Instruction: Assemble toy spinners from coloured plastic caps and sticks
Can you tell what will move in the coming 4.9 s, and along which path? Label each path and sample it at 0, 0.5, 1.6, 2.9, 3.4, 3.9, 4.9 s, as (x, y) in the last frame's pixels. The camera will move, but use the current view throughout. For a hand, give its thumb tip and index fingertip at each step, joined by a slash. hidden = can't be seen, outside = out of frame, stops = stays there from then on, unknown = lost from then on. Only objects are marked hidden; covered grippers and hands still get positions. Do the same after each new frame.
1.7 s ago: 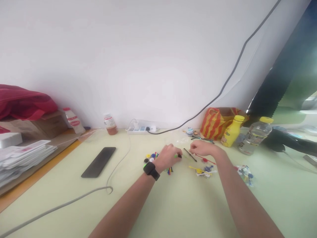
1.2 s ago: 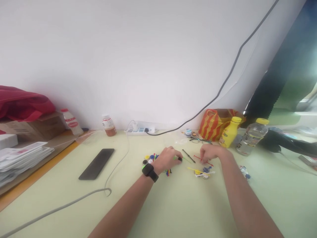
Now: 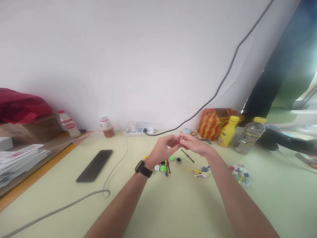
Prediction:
red plastic stick: (179, 139) (185, 139) hidden (195, 156) stops
red plastic cap: (178, 140) (175, 147) (176, 167) (173, 162) stops
yellow plastic stick: (194, 171) (194, 171) (191, 160) (189, 150) (181, 142) (191, 147) (189, 155)
yellow plastic cap: (196, 172) (196, 172) (192, 160) (189, 147) (181, 142) (183, 164) (179, 163)
left hand: (183, 146)/(181, 146) (181, 149)/(175, 149) (176, 172)/(180, 165) (179, 165)/(181, 157) (184, 148)/(183, 146) (185, 169)/(186, 165) (178, 148)/(178, 147)
right hand: (181, 144)/(178, 144) (186, 144)/(185, 146) (197, 163)/(196, 162) (189, 151)/(190, 150) (181, 146)/(182, 145) (191, 151)/(189, 149) (208, 177)/(206, 174)

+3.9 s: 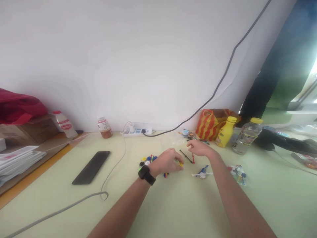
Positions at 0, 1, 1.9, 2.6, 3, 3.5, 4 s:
yellow plastic stick: (189, 148) (187, 156) stops
white plastic stick: (202, 175) (198, 173) (181, 169) (183, 162) (184, 159) stops
white plastic cap: (202, 175) (202, 175) (181, 175) (178, 178) (175, 170) stops
blue plastic stick: (204, 169) (204, 169) (204, 169) (204, 169) (208, 175) (213, 180) (205, 163)
blue plastic cap: (204, 171) (204, 171) (204, 171) hidden hidden (211, 177) (204, 160)
left hand: (183, 169)/(184, 166) (176, 148)/(176, 148) (180, 179)/(185, 178) (177, 178)/(176, 182) (173, 173)/(176, 178) (174, 175)/(177, 168) (175, 174)/(178, 166)
right hand: (189, 152)/(188, 150) (206, 178)/(203, 175) (182, 175)/(182, 173) (190, 154)/(187, 152) (202, 164)/(204, 165) (207, 170)/(208, 169) (201, 162)/(203, 165)

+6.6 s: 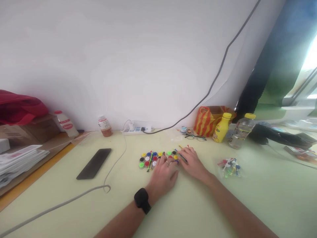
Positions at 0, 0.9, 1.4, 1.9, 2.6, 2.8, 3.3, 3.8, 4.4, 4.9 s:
small clear plastic bag: (230, 168) (230, 168) (230, 168) (230, 168) (230, 168) (229, 168) (216, 161) (211, 147) (193, 126) (174, 137)
left hand: (175, 171)/(179, 167) (172, 168)/(176, 167) (172, 167)/(175, 168) (173, 166)/(175, 168) (178, 172)/(180, 174) (181, 180)/(183, 183) stops
right hand: (180, 158)/(176, 156) (183, 155)/(179, 152) (185, 158)/(183, 158) (184, 159)/(182, 164) (203, 150)/(201, 151) (231, 155)/(235, 161) (224, 154)/(226, 157) (218, 140)/(219, 141) (204, 123)/(205, 123) (184, 124)/(183, 124)

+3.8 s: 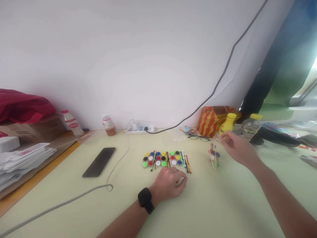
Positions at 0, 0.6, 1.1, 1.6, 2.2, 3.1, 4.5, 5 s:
small clear plastic bag: (216, 147) (197, 126) (178, 136) stops
red plastic stick: hidden (208, 154) (208, 154) (208, 154) (208, 152) (203, 144) (203, 156) (203, 157)
red plastic cap: hidden (208, 156) (208, 156) (209, 155) (211, 154) (205, 148) (193, 158) hidden
left hand: (184, 179)/(185, 181) (184, 178)/(185, 180) (183, 179)/(184, 181) (185, 177)/(186, 180) (180, 148)/(179, 145) (193, 175)/(190, 164) (192, 159)/(192, 162) (191, 159)/(193, 156)
right hand: (223, 140)/(224, 141) (208, 123)/(209, 123) (187, 124)/(187, 123) unknown

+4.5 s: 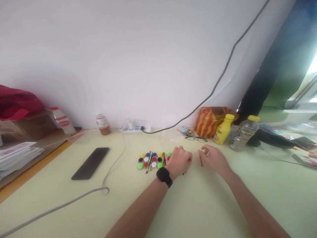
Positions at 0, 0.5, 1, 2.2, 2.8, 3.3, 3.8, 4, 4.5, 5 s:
black plastic stick: hidden (203, 152) (195, 147) (201, 154) (202, 161) stops
black plastic cap: hidden (205, 153) (193, 146) (197, 163) (192, 157) stops
white plastic stick: (211, 164) (211, 164) (211, 164) (211, 164) (211, 164) (211, 164) (206, 157) (204, 155) (200, 148) (198, 150)
left hand: (189, 160)/(189, 163) (188, 161)/(190, 158) (199, 148)/(195, 145) (198, 168)/(200, 166) (195, 169)/(191, 165) (197, 169)/(194, 162) (186, 154)/(185, 147) (185, 152)/(184, 147) (200, 154)/(202, 146) (197, 158)/(198, 156)
right hand: (202, 153)/(202, 152) (208, 153)/(208, 156) (196, 147)/(195, 149) (203, 154)/(200, 151) (211, 159)/(213, 160) (216, 160)/(216, 160) (221, 164)/(218, 162) (221, 162)/(220, 163) (201, 147)/(201, 149) (198, 152)/(193, 151)

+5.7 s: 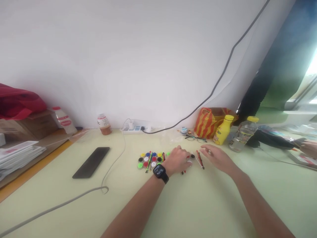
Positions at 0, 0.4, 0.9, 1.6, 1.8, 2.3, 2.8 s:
white plastic stick: (204, 150) (197, 162) stops
blue plastic stick: hidden (212, 153) (211, 152) (198, 152) (197, 151) (198, 152) (196, 158)
blue plastic cap: hidden (215, 156) (213, 154) (197, 151) (196, 150) (196, 164) (193, 160)
left hand: (192, 165)/(192, 160) (191, 164)/(194, 159) (192, 159)/(194, 151) (200, 155)/(202, 147) (199, 154)/(200, 152) (197, 168)/(201, 168) (194, 162)/(195, 160)
right hand: (203, 153)/(202, 150) (216, 152)/(215, 153) (217, 153)/(214, 151) (199, 153)/(199, 152) (198, 153)/(197, 153) (200, 155)/(197, 150) (219, 157)/(215, 155)

